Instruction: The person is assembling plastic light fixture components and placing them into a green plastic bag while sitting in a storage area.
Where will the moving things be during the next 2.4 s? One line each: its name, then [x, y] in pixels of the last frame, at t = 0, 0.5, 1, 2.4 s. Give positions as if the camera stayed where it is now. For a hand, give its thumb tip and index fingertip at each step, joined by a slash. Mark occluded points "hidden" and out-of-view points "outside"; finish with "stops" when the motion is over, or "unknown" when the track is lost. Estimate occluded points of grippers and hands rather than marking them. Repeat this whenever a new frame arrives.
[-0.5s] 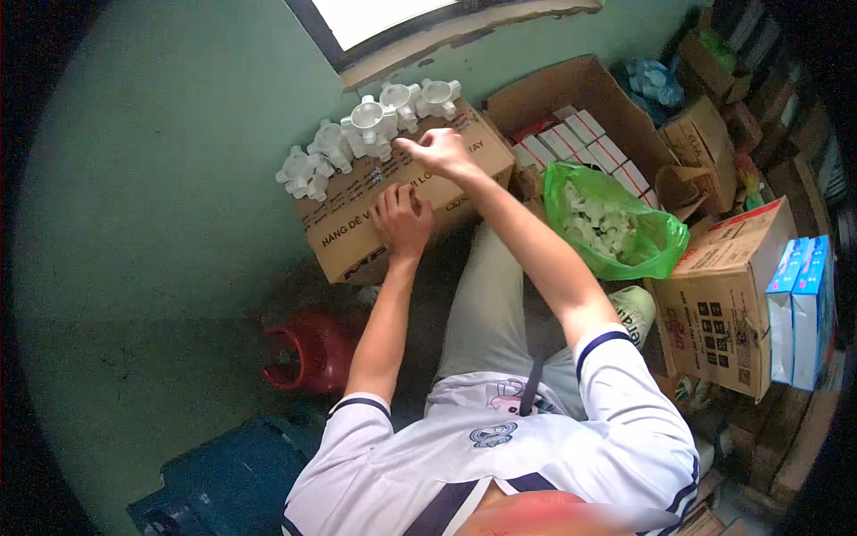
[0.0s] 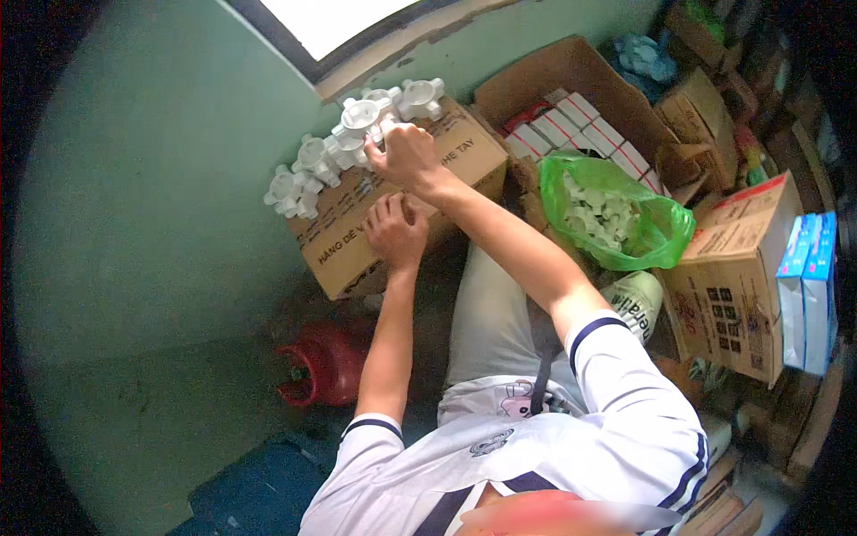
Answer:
white plastic round junction box: [362, 115] [596, 227] [594, 196] hidden
right hand: [368, 142]/[387, 140] [600, 232]/[610, 237] [590, 188]/[598, 185] [451, 111]/[461, 106]

